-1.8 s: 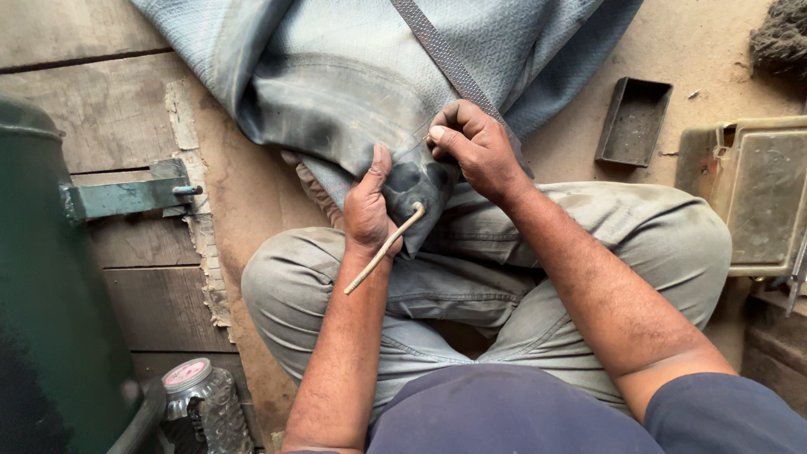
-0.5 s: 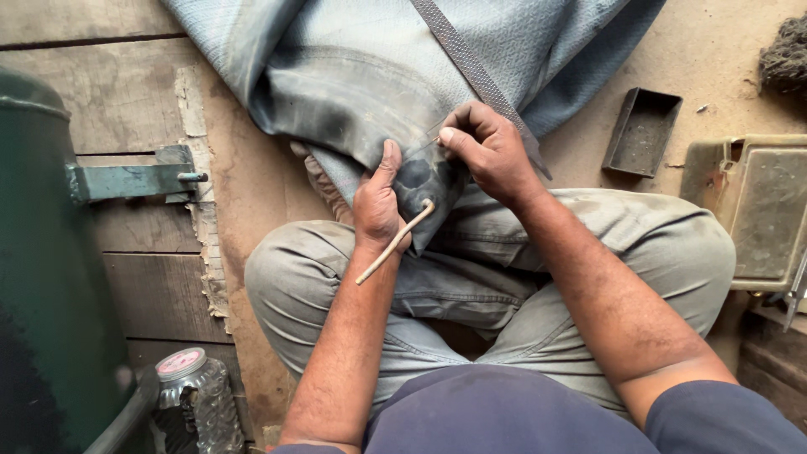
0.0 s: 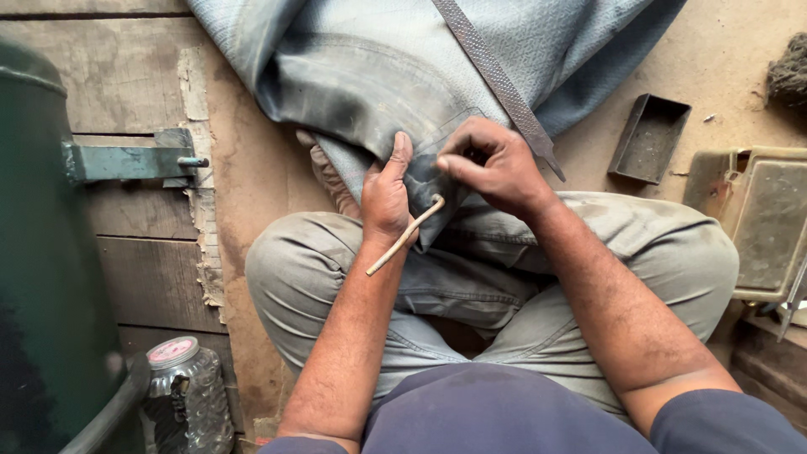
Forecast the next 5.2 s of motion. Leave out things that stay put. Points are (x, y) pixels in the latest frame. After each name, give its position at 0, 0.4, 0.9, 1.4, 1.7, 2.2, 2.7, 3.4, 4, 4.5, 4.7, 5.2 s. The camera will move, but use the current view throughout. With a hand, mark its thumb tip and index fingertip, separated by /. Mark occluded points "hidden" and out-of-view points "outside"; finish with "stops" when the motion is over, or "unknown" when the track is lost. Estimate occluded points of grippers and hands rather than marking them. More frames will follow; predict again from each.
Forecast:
thin sewing needle with thread: (434, 165) (429, 163) (428, 165) (428, 169) (427, 163) (430, 157) (429, 159) (430, 162) (441, 152) (445, 143) (445, 141) (443, 149)
right hand: (442, 164)/(446, 160) (438, 162)/(445, 160) (437, 165)/(445, 164) (437, 167)/(447, 167) (435, 163)/(445, 163) (438, 158)/(449, 159) (437, 160)/(444, 159) (440, 163)/(450, 164) (447, 154)/(454, 152) (454, 141)/(456, 141) (452, 139)/(454, 139) (451, 148)/(453, 145)

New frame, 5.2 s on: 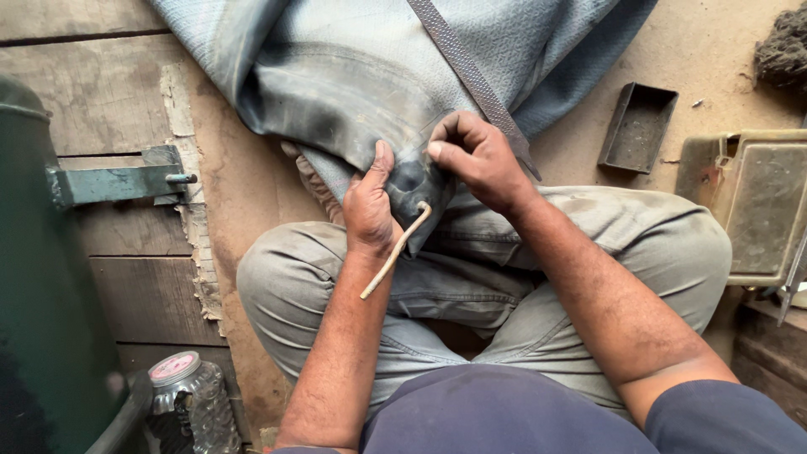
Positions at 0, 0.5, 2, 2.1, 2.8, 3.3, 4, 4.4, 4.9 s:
large grey rubber inner tube: (390, 61) (384, 62) (390, 63) (389, 64) (370, 66) (373, 65) (375, 52) (386, 45) (388, 46)
thin sewing needle with thread: (425, 151) (418, 170) hidden hidden (427, 157) (425, 160) hidden hidden hidden
left hand: (378, 143)/(396, 133) (376, 144)/(398, 138) (389, 200)/(400, 187) (388, 194)/(400, 181) (391, 183)/(392, 178) (393, 181)/(393, 175) (398, 188)/(399, 180) (401, 193)/(402, 186) (391, 192)/(392, 177)
right hand: (433, 150)/(435, 146) (429, 170)/(426, 165) (419, 178)/(422, 169) (421, 178)/(423, 167) (436, 153)/(434, 149) (433, 159)/(435, 155) (426, 177)/(425, 169) (420, 186)/(428, 179) (429, 175)/(421, 165)

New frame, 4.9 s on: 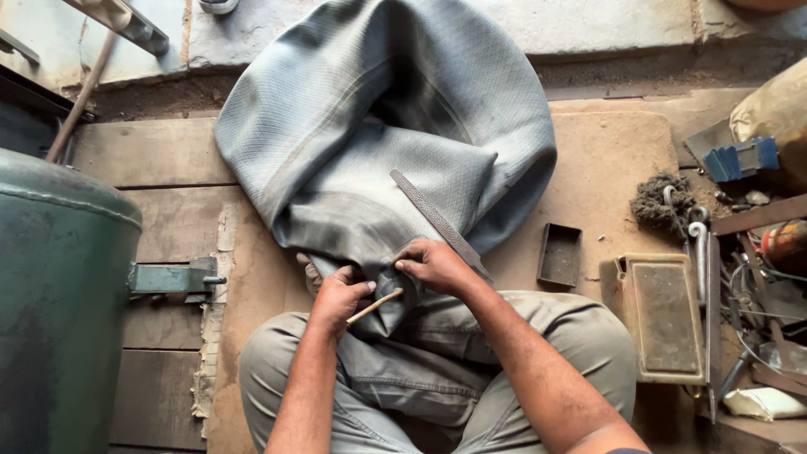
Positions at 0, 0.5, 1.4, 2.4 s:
large grey rubber inner tube: (376, 187) (380, 189) (372, 191) (359, 204)
left hand: (373, 284)/(375, 274) (374, 281)/(373, 274) (370, 264)/(376, 262) (363, 261)/(360, 263)
right hand: (399, 268)/(394, 261) (402, 263)/(400, 255) (412, 237)/(416, 234) (440, 237)/(442, 233)

